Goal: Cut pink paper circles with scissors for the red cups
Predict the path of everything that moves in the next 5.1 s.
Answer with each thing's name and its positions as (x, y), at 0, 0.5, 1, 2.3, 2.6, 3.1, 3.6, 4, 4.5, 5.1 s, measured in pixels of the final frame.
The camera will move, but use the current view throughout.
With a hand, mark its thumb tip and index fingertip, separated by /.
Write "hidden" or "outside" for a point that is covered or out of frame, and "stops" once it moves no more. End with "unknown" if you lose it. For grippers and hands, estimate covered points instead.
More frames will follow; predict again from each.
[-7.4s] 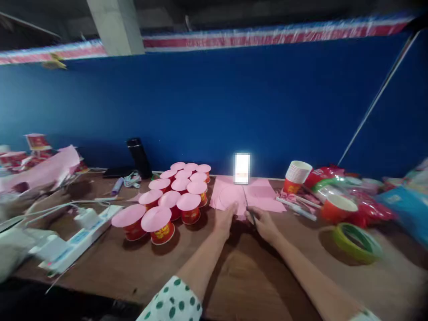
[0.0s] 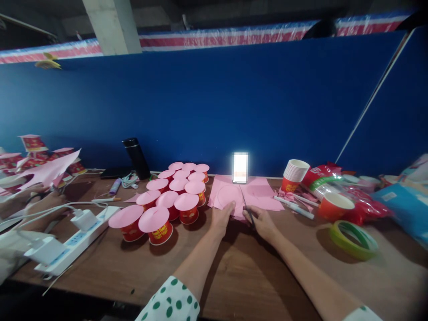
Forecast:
black-handled scissors: (247, 211) (262, 201) (261, 203) (264, 196) (263, 196) (262, 195) (261, 195) (260, 196) stops
pink paper piece with traced circle: (229, 198) (232, 199) (231, 197) (225, 195) (225, 195) (226, 195) (231, 194) (233, 195) (235, 195) (241, 198)
left hand: (235, 202)/(228, 193) (235, 203)/(227, 195) (232, 202)/(227, 196) (226, 202)/(224, 200) unknown
right hand: (242, 213)/(240, 211) (255, 202)/(256, 197) (254, 209)/(259, 197) (260, 198)/(264, 203) (261, 200)/(263, 202) (261, 200)/(263, 202) (260, 199)/(262, 202) stops

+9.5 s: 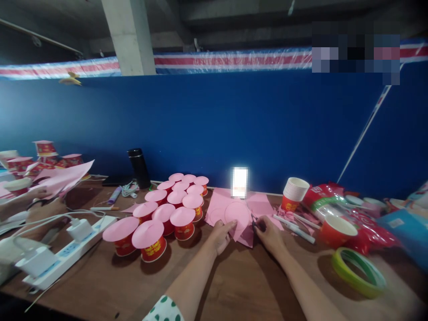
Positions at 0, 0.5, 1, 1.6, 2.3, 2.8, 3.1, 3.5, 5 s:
left hand: (238, 221)/(231, 221) (238, 220)/(232, 221) (237, 221)/(229, 221) (237, 221)/(229, 221) (238, 221)/(232, 221) (236, 218)/(229, 220) (231, 215)/(226, 216) (231, 215)/(227, 214) (234, 216)/(228, 219)
right hand: (256, 226)/(258, 225) (256, 226)/(258, 225) (256, 222)/(259, 215) (258, 221)/(261, 223) (257, 219)/(263, 227) (257, 219)/(260, 217) (256, 220)/(257, 212) (251, 223)/(251, 214) (243, 229)/(241, 221)

